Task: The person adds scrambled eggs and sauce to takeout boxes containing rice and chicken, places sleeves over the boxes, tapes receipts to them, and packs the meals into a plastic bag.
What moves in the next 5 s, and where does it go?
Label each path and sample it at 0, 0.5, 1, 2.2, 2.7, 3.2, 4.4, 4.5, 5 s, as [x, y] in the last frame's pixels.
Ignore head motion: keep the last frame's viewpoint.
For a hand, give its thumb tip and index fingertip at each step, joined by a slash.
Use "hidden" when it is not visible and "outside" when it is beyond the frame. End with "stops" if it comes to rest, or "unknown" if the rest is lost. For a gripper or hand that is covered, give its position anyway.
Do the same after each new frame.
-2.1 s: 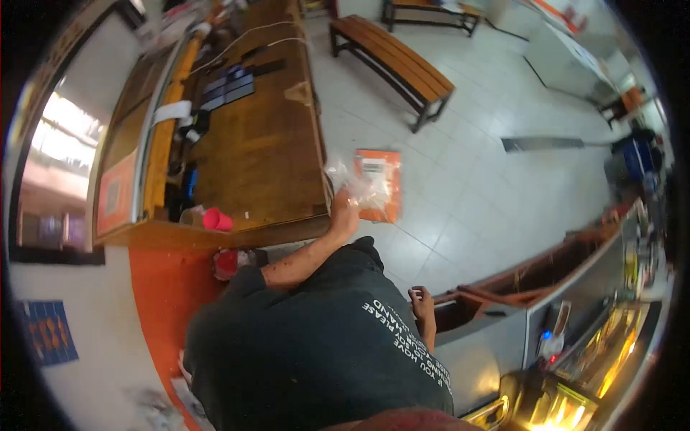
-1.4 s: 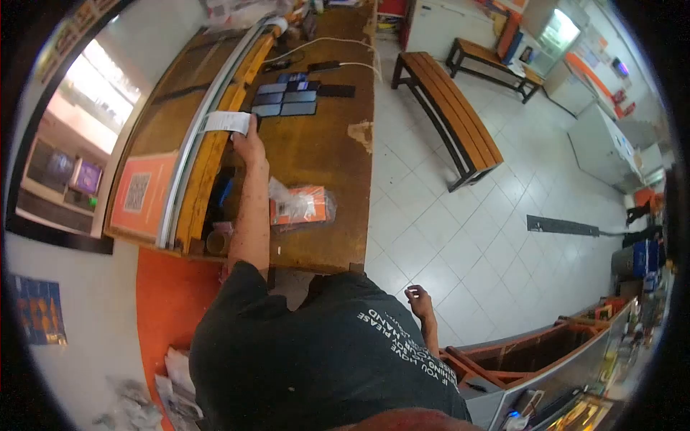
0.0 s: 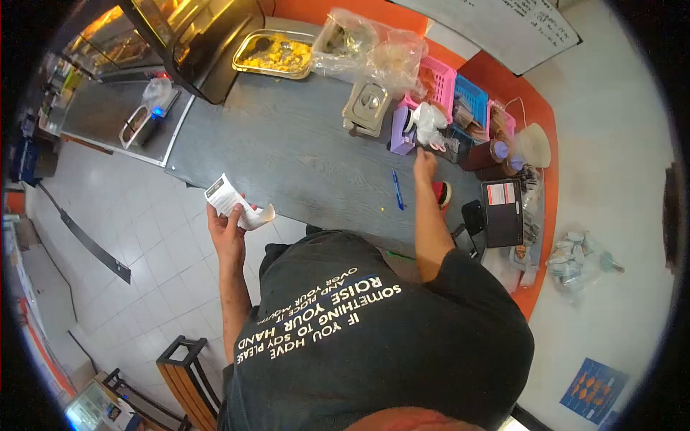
long white paper receipt: [235, 204] [270, 198] [351, 193] [317, 206] [308, 201] [288, 199] outside outside [350, 419]
left hand: [238, 206]/[222, 190] [273, 203]/[259, 184] [351, 202]/[342, 174] [305, 194]/[313, 185] [294, 189]/[301, 180] [268, 190]/[278, 179] outside outside [374, 419]/[368, 416]
right hand: [421, 150]/[421, 155] [442, 220]/[441, 220] [434, 235]/[434, 236] [446, 217]/[443, 219] [437, 233]/[434, 230] [379, 223]/[380, 230] outside/[275, 428] outside [331, 419]/[326, 413]

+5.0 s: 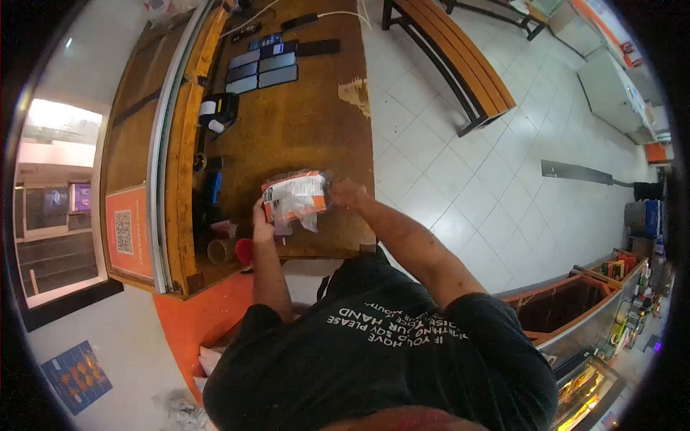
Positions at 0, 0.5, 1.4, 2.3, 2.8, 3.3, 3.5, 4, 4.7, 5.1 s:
white printed paper receipt: hidden hidden hidden hidden hidden [254, 75] [243, 75] [175, 123] [183, 124] [212, 116]
left hand: [260, 196]/[269, 194] [317, 128]/[303, 124] [459, 125]/[460, 113] [324, 105]/[314, 109] [341, 99]/[337, 111] [291, 71]/[280, 86] [203, 84]/[202, 91] [199, 113]/[176, 112] [216, 124]/[207, 115] [203, 92]/[169, 113]
right hand: [325, 196]/[332, 191] [443, 235]/[446, 236] [484, 230]/[482, 234] [230, 106]/[228, 106] [205, 120]/[197, 122] [265, 70]/[248, 81] [245, 77]/[217, 83] [207, 118]/[209, 126] [212, 100]/[205, 107] [221, 118]/[224, 125]

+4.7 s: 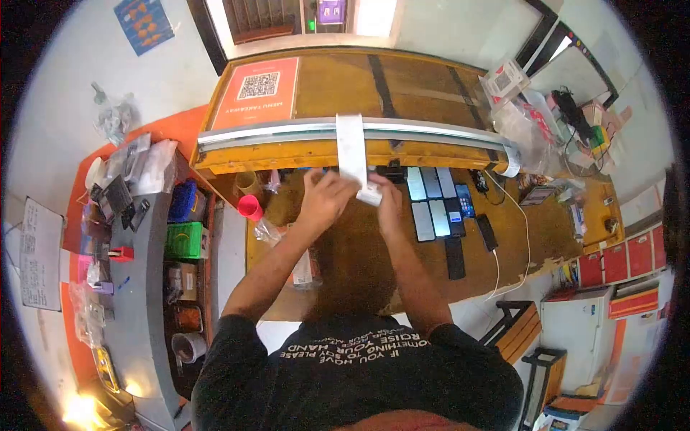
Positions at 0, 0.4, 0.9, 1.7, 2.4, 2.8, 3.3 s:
white printed paper receipt: [353, 157] [362, 185] [382, 233] [167, 421] [105, 354] [107, 360] outside
left hand: [348, 195]/[356, 186] [383, 177]/[362, 142] [351, 229]/[327, 200] [154, 426]/[152, 416] [95, 357]/[98, 356] [99, 365]/[100, 361] outside
right hand: [378, 184]/[373, 176] [365, 191]/[359, 192] [376, 241]/[382, 212] [179, 388]/[176, 387] [116, 225]/[109, 213] [93, 257]/[91, 254] [117, 404]/[124, 406]

